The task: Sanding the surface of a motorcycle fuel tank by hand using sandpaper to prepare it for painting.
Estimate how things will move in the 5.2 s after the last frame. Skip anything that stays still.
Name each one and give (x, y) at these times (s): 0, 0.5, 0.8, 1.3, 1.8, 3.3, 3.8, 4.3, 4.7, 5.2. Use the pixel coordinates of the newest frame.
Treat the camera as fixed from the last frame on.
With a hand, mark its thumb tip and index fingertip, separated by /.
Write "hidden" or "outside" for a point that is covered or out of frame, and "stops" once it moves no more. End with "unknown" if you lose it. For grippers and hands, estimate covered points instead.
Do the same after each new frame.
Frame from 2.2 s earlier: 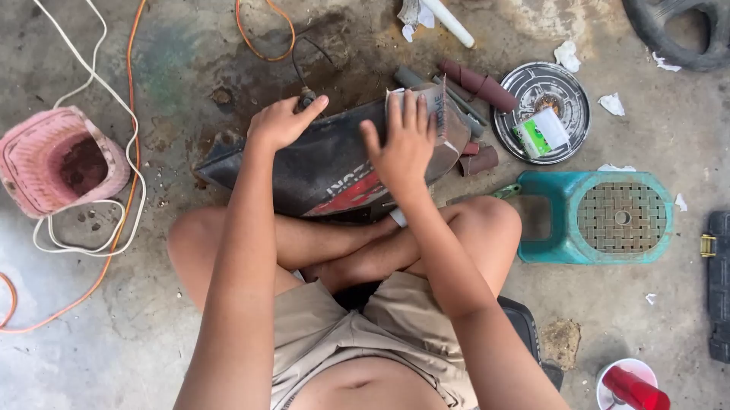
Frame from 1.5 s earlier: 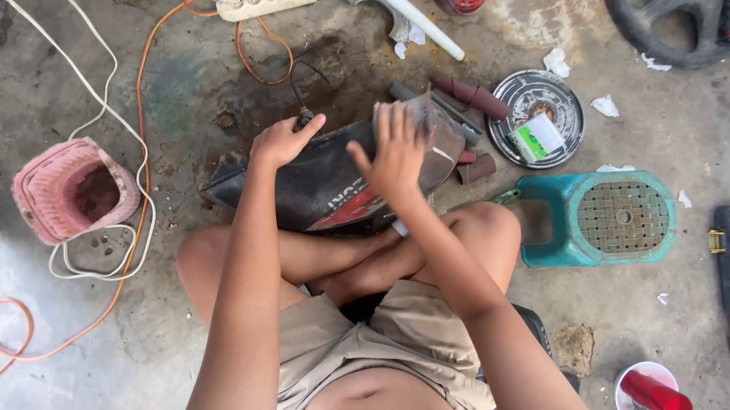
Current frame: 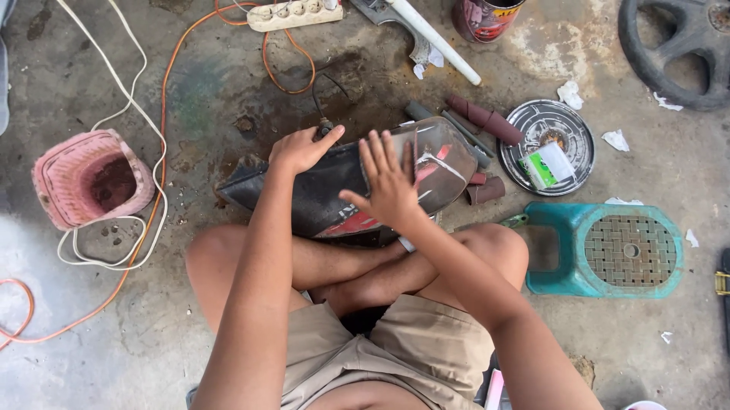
folded sandpaper sheet: (390, 157) (404, 134) (407, 137) (400, 137) (401, 132) (404, 133) (376, 154) (404, 133) (405, 132) (374, 159)
right hand: (338, 198)/(363, 142) (343, 163)/(380, 116) (347, 160)/(385, 117) (372, 153)/(370, 127) (371, 149)/(371, 122) (356, 153)/(383, 117) (333, 189)/(350, 146) (356, 151)/(381, 119) (360, 152)/(383, 118) (333, 192)/(348, 151)

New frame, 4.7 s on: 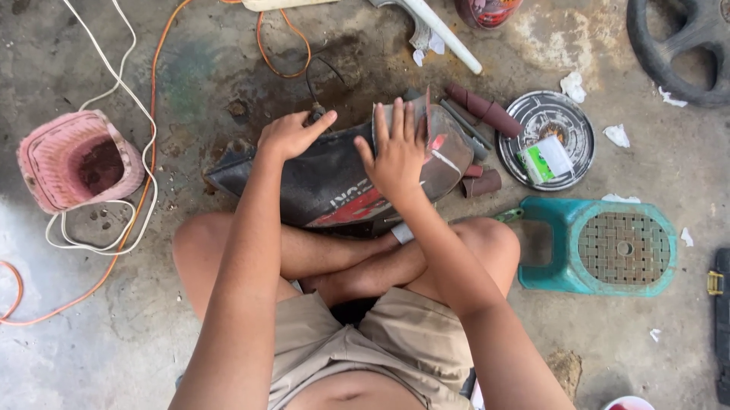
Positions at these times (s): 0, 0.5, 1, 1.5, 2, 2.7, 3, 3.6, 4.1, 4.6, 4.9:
folded sandpaper sheet: (401, 120) (369, 147) (400, 120) (375, 146) (415, 123) (391, 131) (373, 142) (403, 125) (420, 121) (421, 119) (372, 137)
right hand: (355, 139)/(379, 105) (327, 180)/(343, 138) (355, 138)/(376, 105) (332, 176)/(350, 137) (368, 142)/(388, 110) (350, 159)/(363, 125) (331, 180)/(342, 144) (359, 148)/(372, 120) (376, 138)/(390, 108) (378, 135)/(393, 108) (334, 174)/(341, 140)

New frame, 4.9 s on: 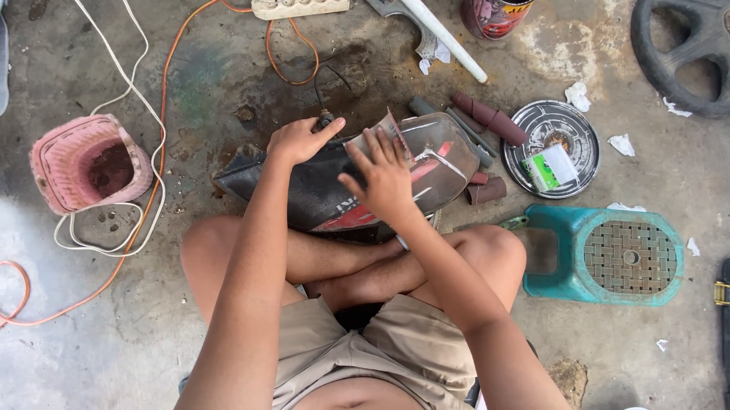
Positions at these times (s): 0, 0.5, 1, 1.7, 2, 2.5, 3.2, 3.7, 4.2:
folded sandpaper sheet: (378, 142) (383, 137) (405, 127) (361, 152) (406, 138) (417, 134) (376, 144) (407, 139) (424, 132)
right hand: (339, 178)/(347, 144) (344, 167)/(355, 137) (365, 147)/(378, 120) (324, 188)/(336, 147) (357, 160)/(381, 124) (364, 156)/(391, 121) (331, 172)/(346, 139) (354, 162)/(380, 128) (367, 157)/(397, 120)

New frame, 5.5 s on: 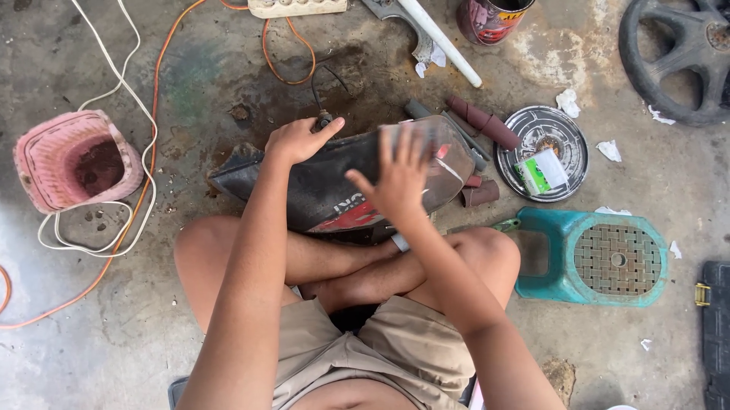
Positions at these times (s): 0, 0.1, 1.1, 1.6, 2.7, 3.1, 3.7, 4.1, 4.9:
folded sandpaper sheet: (407, 142) (358, 155) (416, 140) (430, 134) (417, 137) (363, 154) (362, 154) (409, 140) (352, 158)
right hand: (344, 177)/(380, 130) (311, 206)/(328, 150) (358, 167)/(391, 125) (375, 154)/(406, 120) (368, 156)/(393, 121) (320, 191)/(333, 148) (322, 191)/(336, 148) (355, 164)/(384, 128) (310, 202)/(324, 153)

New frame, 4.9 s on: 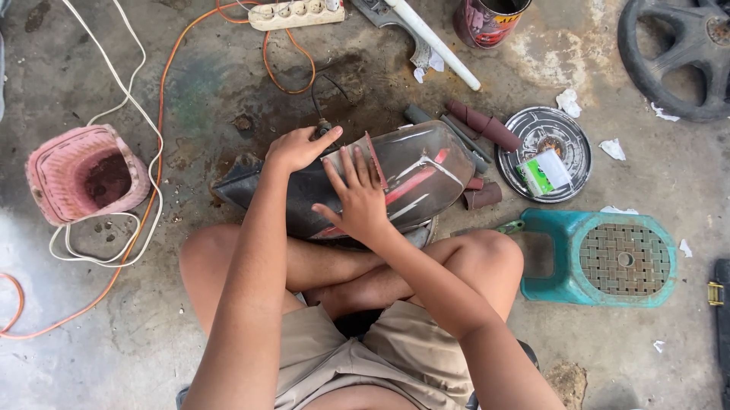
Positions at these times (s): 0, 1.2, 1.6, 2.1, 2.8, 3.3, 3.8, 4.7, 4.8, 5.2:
folded sandpaper sheet: (352, 163) (362, 156) (406, 141) (425, 139) (379, 155) (425, 143) (420, 142) (353, 165) (354, 162) (378, 154)
right hand: (312, 207)/(325, 159) (323, 190)/(334, 149) (357, 166)/(381, 128) (369, 161)/(399, 125) (331, 187)/(353, 143) (366, 166)/(399, 129) (371, 164)/(398, 129) (313, 209)/(326, 160) (316, 205)/(326, 160) (331, 190)/(352, 143)

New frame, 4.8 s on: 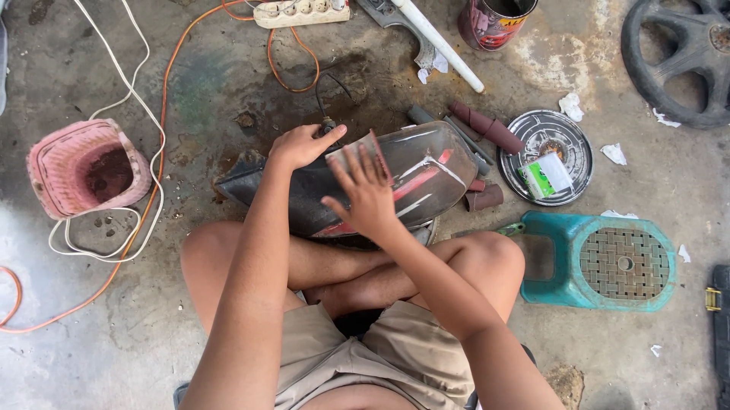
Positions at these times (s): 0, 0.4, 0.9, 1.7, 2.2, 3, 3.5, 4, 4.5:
folded sandpaper sheet: (358, 161) (382, 153) (404, 148) (365, 165) (362, 159) (432, 142) (379, 151) (350, 163) (377, 153)
right hand: (319, 203)/(330, 158) (335, 188)/(356, 142) (353, 180)/(379, 136) (324, 205)/(338, 158) (323, 201)/(332, 158) (382, 158)/(406, 128) (337, 186)/(353, 147) (310, 211)/(320, 161) (330, 193)/(352, 146)

